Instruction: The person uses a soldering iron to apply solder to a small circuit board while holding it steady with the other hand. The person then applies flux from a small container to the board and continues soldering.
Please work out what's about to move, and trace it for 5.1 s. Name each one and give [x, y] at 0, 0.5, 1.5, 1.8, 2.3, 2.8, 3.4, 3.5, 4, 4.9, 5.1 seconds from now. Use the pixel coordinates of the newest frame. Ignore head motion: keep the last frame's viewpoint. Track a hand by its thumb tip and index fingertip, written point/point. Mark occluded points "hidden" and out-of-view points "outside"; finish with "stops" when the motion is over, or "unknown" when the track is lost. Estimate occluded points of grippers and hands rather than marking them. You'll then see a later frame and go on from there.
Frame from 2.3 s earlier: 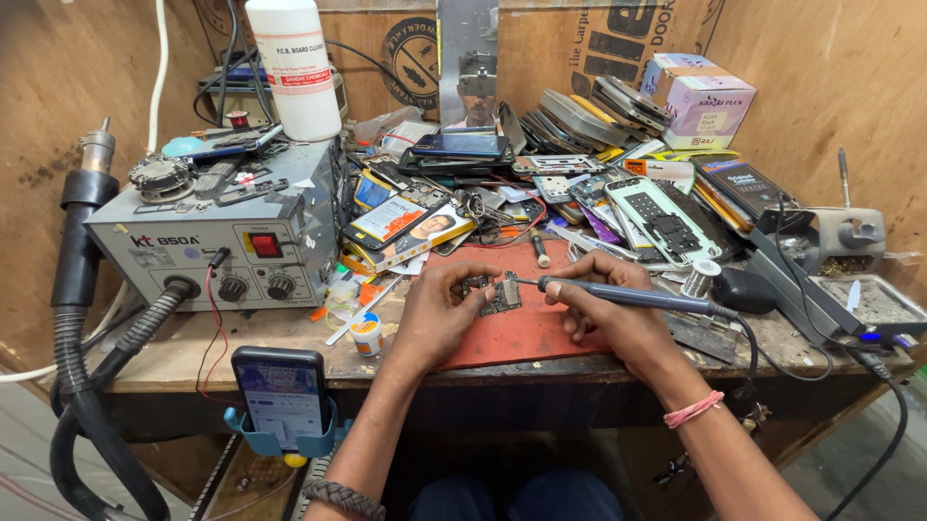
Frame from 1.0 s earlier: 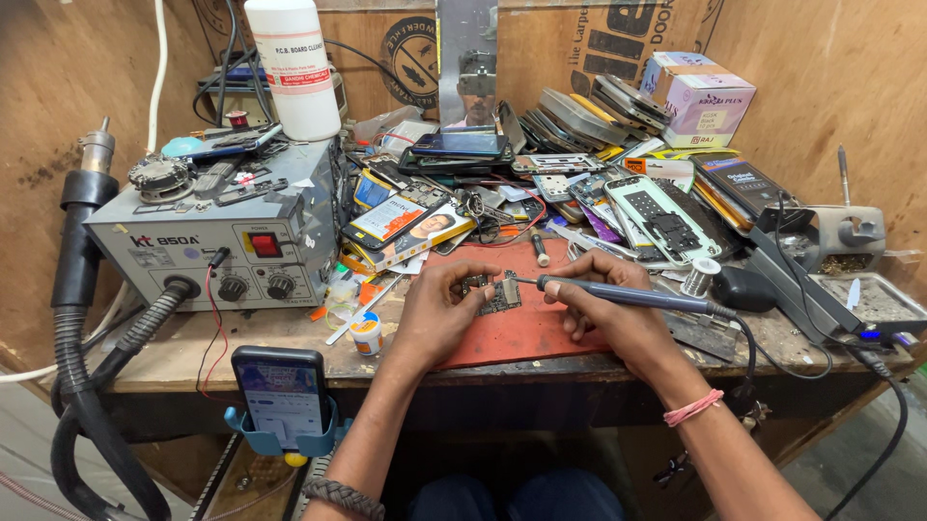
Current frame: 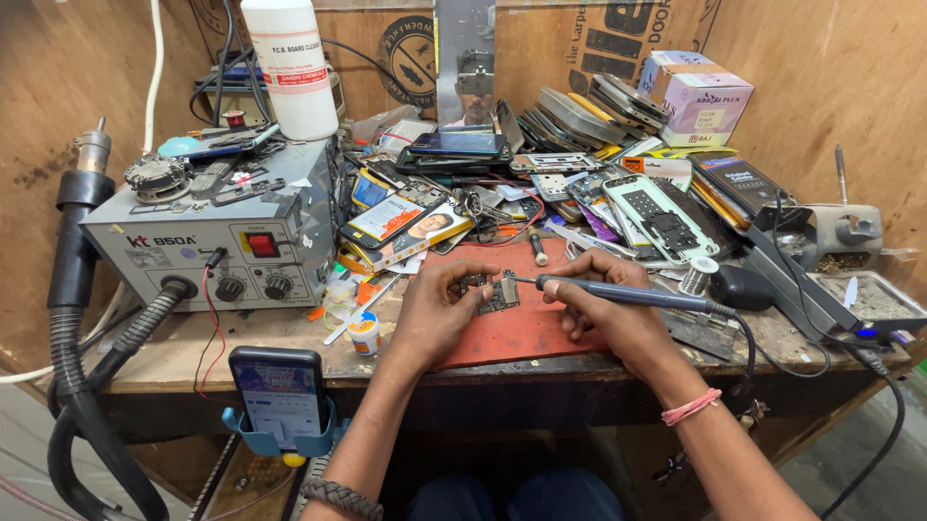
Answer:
blue-grey soldering iron: [620, 292] [619, 294] [629, 294] [630, 291] [631, 293] [631, 294] [631, 295] [631, 294] [631, 294] [554, 298] [556, 311]
left hand: [490, 292]/[495, 271] [492, 291]/[497, 271] [488, 292]/[493, 271] [489, 290]/[493, 269] [488, 290]/[492, 268] [489, 290]/[496, 267] [519, 311]/[490, 277] [521, 320]/[493, 288] [495, 310]/[498, 264] [696, 253]/[721, 232] [711, 264]/[724, 257]
right hand: [551, 285]/[554, 282] [549, 286]/[552, 284] [556, 288]/[560, 287] [558, 284]/[565, 283] [560, 286]/[563, 283] [561, 280]/[566, 274] [562, 279]/[562, 268] [561, 278]/[562, 268] [562, 279]/[562, 269] [536, 306]/[542, 280] [528, 302]/[534, 276]

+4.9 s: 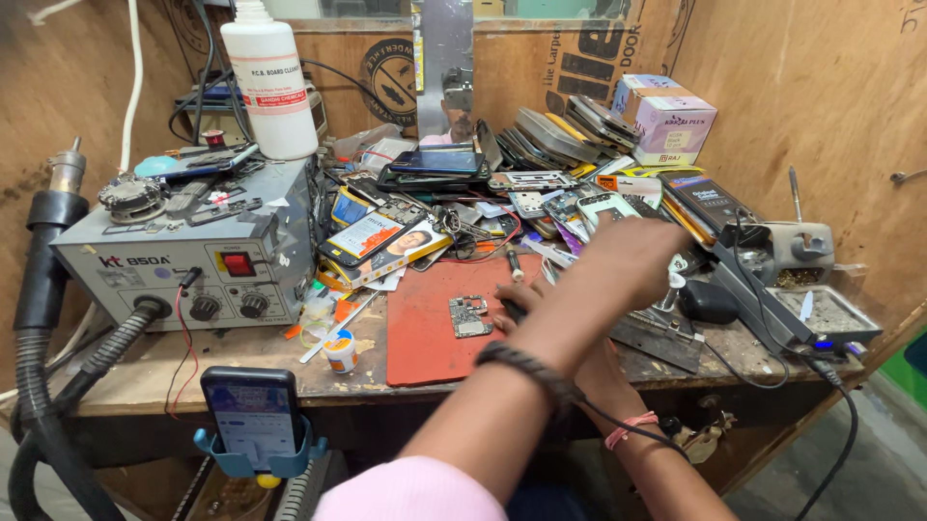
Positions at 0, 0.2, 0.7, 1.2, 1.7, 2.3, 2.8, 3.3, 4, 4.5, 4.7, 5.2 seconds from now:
blue-grey soldering iron: [519, 314] [521, 327] [549, 355] [538, 328] [564, 324] [582, 312] [561, 319] [558, 324] [546, 325] [599, 296] [596, 295] [566, 314]
white spool of solder wire: [671, 292] [656, 281] [621, 255] [450, 228] [438, 266] [447, 281] [458, 297] [448, 281] [421, 283] [411, 285] [414, 288] [398, 285]
left hand: [654, 269]/[677, 247] [670, 278]/[683, 271] [627, 266]/[627, 237] [456, 236]/[444, 228] [445, 274]/[446, 257] [457, 291]/[451, 276] [472, 310]/[463, 293] [452, 288]/[453, 288] [455, 282]/[450, 287] [448, 282]/[430, 291] [453, 286]/[435, 292] [433, 273]/[420, 278]
right hand: [501, 322]/[508, 297] [494, 319]/[500, 292] [509, 321]/[514, 290] [498, 309]/[505, 286] [507, 301]/[506, 283] [517, 294]/[514, 283] [499, 311]/[499, 280] [498, 318]/[493, 286] [493, 321]/[490, 289] [540, 291]/[535, 283] [534, 289]/[524, 278] [499, 306]/[490, 289]

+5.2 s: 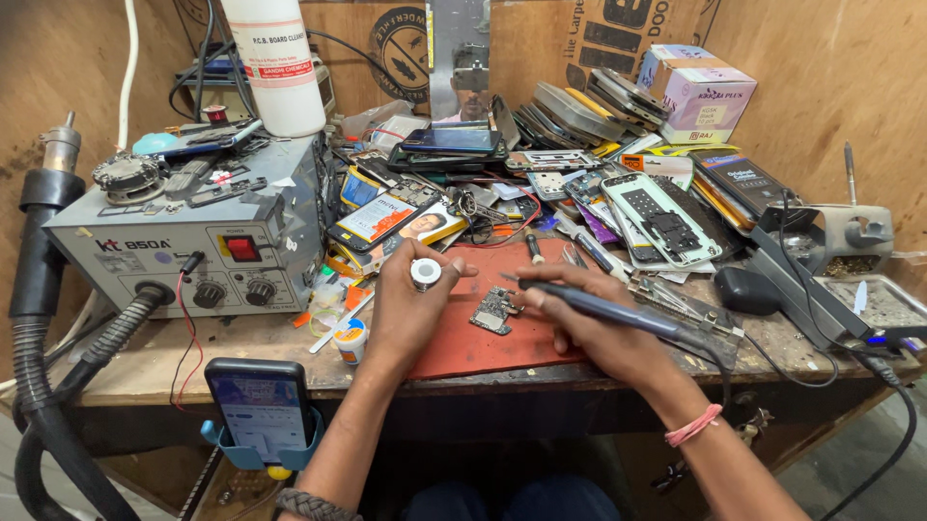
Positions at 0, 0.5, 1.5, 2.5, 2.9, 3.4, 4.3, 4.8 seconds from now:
blue-grey soldering iron: [605, 308] [617, 315] [598, 305] [612, 312] [606, 310] [626, 290] [654, 304] [639, 312]
small circuit board: [495, 310] [499, 304] [505, 295] stops
white spool of solder wire: [424, 274] [443, 283] [450, 287] [462, 293] [459, 296] [471, 286] [468, 287] [460, 281]
left hand: [460, 261]/[447, 266] [467, 271]/[452, 275] [497, 289]/[475, 289] [512, 305]/[494, 292] [507, 303]/[509, 299] [501, 289]/[490, 286] stops
right hand: [533, 298]/[522, 279] [531, 293]/[524, 277] [530, 306]/[532, 265] [534, 311]/[536, 275] [527, 310]/[529, 274] [568, 270]/[567, 245] [576, 292]/[576, 293] [557, 311]/[571, 306]

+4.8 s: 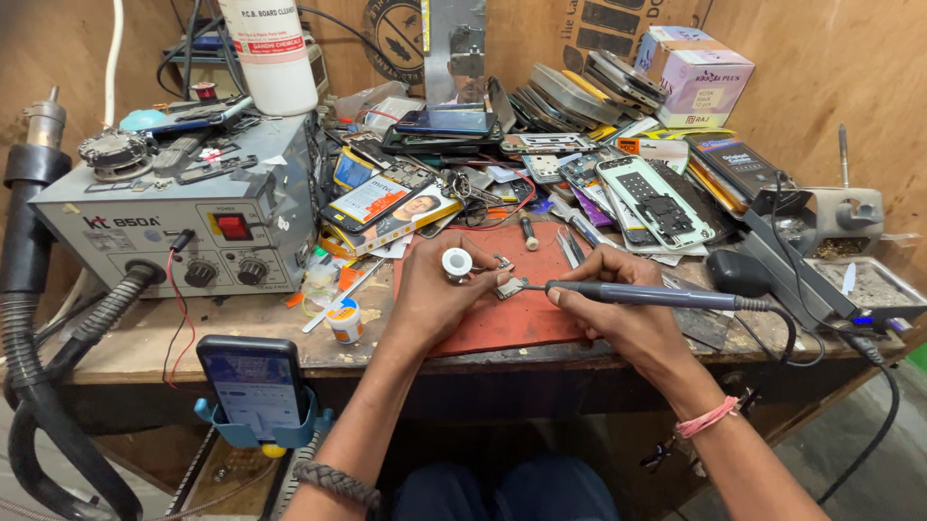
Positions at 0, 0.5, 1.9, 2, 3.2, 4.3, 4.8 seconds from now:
white spool of solder wire: [456, 263] [460, 266] [475, 274] stops

